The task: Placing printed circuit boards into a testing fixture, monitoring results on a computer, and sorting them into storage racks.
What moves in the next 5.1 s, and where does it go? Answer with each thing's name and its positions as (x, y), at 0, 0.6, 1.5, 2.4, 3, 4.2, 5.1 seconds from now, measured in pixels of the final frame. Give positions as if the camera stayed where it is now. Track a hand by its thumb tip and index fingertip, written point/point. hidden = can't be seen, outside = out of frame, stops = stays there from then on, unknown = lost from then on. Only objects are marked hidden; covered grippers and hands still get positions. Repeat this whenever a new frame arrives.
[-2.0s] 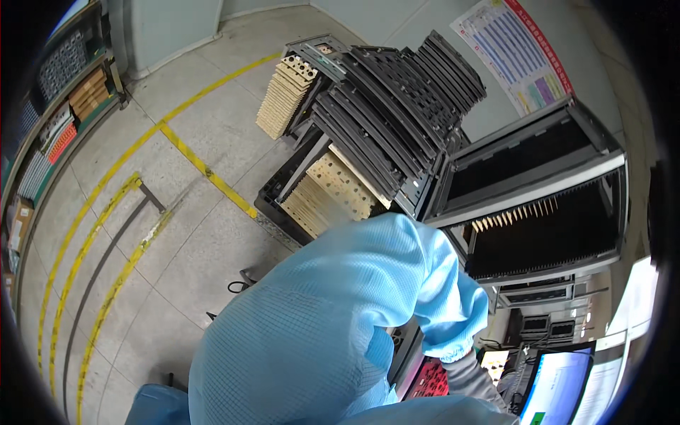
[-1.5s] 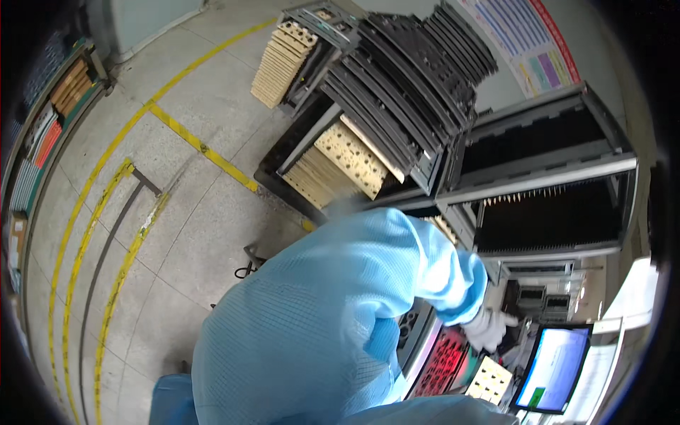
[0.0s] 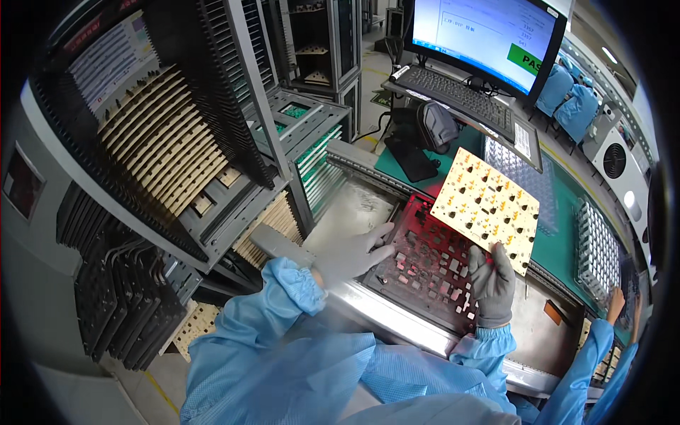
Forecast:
cream printed circuit board: (486, 209) (453, 270) (448, 249) (457, 278) (450, 254) (453, 250) (540, 316)
black board carrier tray: (425, 266) (452, 261) (449, 250) (457, 279) (448, 256) (453, 252) (540, 318)
left hand: (391, 250)/(387, 227) (399, 289)/(415, 259) (385, 261)/(388, 256) (449, 216)/(450, 210) (456, 292)/(463, 285) (306, 266)/(317, 252) (81, 329)/(84, 330)
right hand: (496, 263)/(499, 240) (467, 303)/(456, 287) (504, 242)/(512, 231) (476, 327)/(491, 339) (494, 302)/(486, 314) (376, 264)/(385, 261) (425, 303)/(428, 311)

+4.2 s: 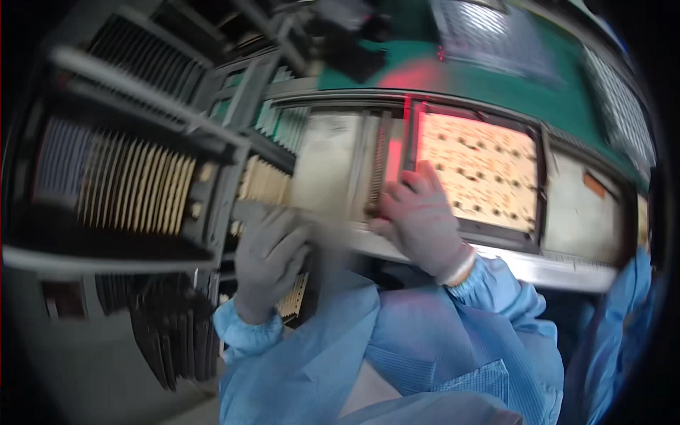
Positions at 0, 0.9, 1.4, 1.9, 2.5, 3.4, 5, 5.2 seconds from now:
cream printed circuit board: (478, 172) (600, 227) stops
black board carrier tray: (478, 175) (601, 229) stops
black board carrier tray: hidden (156, 325) (177, 369) (258, 321) (403, 229) (442, 183) (449, 194) (449, 194)
cream printed circuit board: hidden (65, 196) (65, 196) (65, 196) (65, 196) (65, 196) (424, 198) (500, 135)
left hand: (304, 248)/(308, 231) (157, 372)/(160, 371) (229, 402)/(214, 411) (246, 353)/(245, 324) (332, 232)/(319, 197) (269, 160)/(257, 151) (422, 195)/(424, 172) (358, 154)/(359, 133)
right hand: (390, 212)/(400, 205) (458, 251)/(467, 255) (338, 329)/(320, 290) (351, 336)/(321, 253) (499, 184)/(500, 152) (543, 165)/(547, 139) (479, 227)/(469, 194) (521, 188)/(507, 158)

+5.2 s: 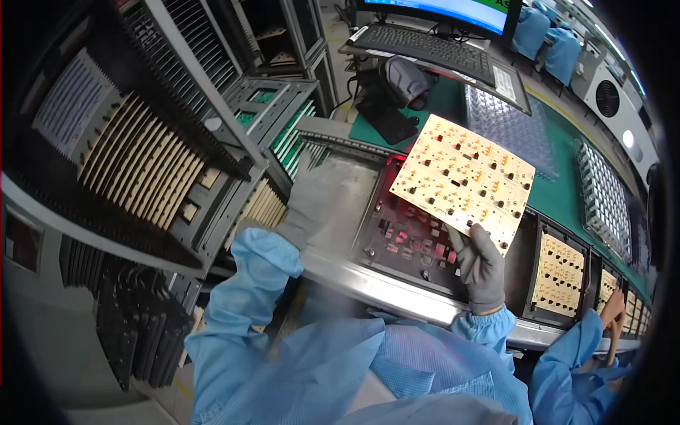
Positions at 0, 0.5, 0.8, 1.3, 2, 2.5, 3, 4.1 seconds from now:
black board carrier tray: (420, 236) (420, 236) (420, 236) (420, 236) (452, 213) (448, 218) (441, 211) (440, 215)
cream printed circuit board: (464, 181) (446, 165) (439, 216) (447, 219) (450, 213) (447, 218) (444, 209) (446, 209)
left hand: (350, 189)/(355, 171) (335, 188)/(335, 169) (387, 261)/(402, 239) (390, 251)/(401, 234) (368, 234)/(378, 234) (372, 243)/(381, 240) (443, 288)/(455, 267) (403, 164)/(396, 152)
right hand: (481, 231)/(472, 208) (486, 233)/(470, 215) (467, 271)/(461, 249) (495, 284)/(466, 277) (481, 279)/(498, 234) (481, 286)/(483, 271) (483, 281)/(490, 268) (486, 187)/(490, 202)

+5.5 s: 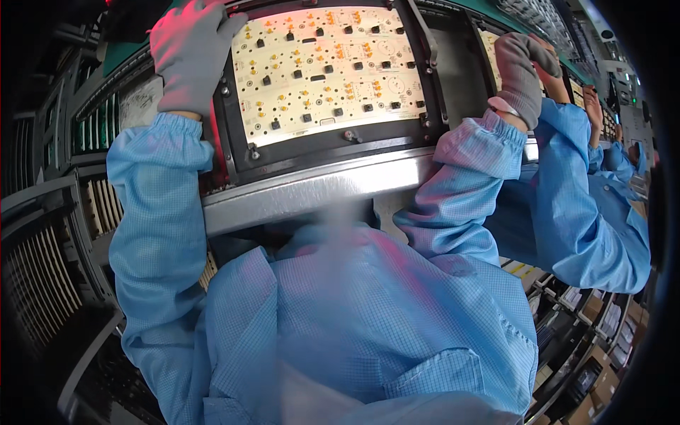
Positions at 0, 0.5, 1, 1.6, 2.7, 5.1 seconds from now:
black board carrier tray: (329, 76) (329, 77) (317, 74) (355, 73) (347, 76) (354, 65)
cream printed circuit board: (329, 72) (327, 74) (308, 70) (353, 64) (348, 71) (351, 59)
left hand: (246, 19)/(221, 17) (244, 14)/(219, 21) (231, 11)/(211, 15) (259, 13)/(238, 10) (262, 12)/(234, 24) unknown
right hand: (536, 47)/(550, 66) (535, 41)/(550, 61) (447, 24)/outside (344, 113)/(356, 34) (335, 121)/(348, 38) (539, 74)/(554, 101)

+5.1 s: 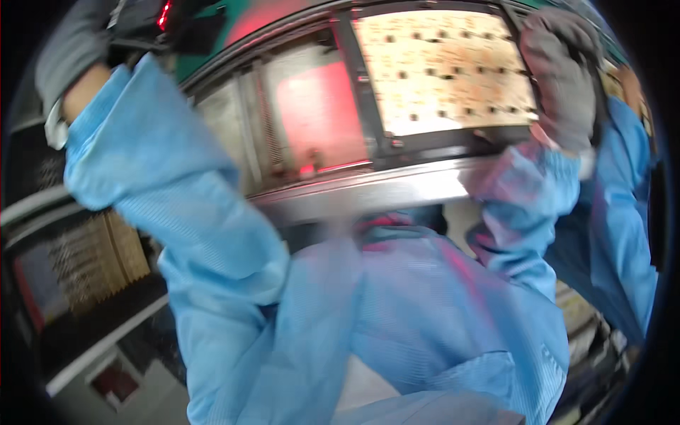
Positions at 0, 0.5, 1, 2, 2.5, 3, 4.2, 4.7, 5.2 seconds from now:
black board carrier tray: (444, 74) (441, 75) (577, 98) stops
cream printed circuit board: (444, 70) (443, 71) (575, 95) stops
black board carrier tray: hidden hidden hidden (210, 372) (255, 374) (189, 182) (360, 114) (354, 103) (415, 107)
right hand: (602, 94)/(614, 118) (630, 116)/(641, 143) (572, 82)/(552, 47) (389, 224)/(410, 256) (337, 370)/(298, 335) (493, 266)/(454, 237) (465, 17)/(435, 5) (448, 26)/(428, 10) (531, 95)/(519, 40)

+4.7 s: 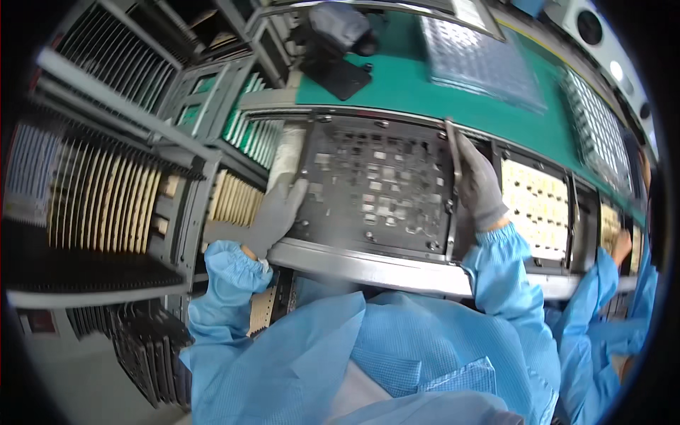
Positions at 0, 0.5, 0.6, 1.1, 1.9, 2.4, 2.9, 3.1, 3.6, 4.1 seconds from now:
black board carrier tray: (374, 186) (410, 202) (415, 199) (415, 199) (415, 199) (415, 199) (415, 199) (415, 199) (425, 198) (429, 192)
cream printed circuit board: (58, 193) (59, 189) (62, 172) (63, 299) (457, 130) (430, 183) (422, 190) (421, 189) (428, 195) (433, 190)
left hand: (294, 186)/(298, 179) (78, 147)/(77, 145) (74, 139)/(72, 138) (124, 211)/(118, 215) (339, 173)/(340, 160) (336, 188)/(336, 162) (386, 229)/(397, 208) (379, 226)/(390, 198) (354, 222)/(360, 215) (358, 217)/(367, 213)
right hand: (460, 155)/(453, 138) (485, 211)/(496, 174) (471, 215)/(481, 175) (429, 255)/(418, 231) (479, 210)/(473, 183) (472, 239)/(449, 222) (466, 230)/(438, 220) (489, 252)/(457, 246) (495, 171)/(500, 145) (490, 153)/(498, 153)

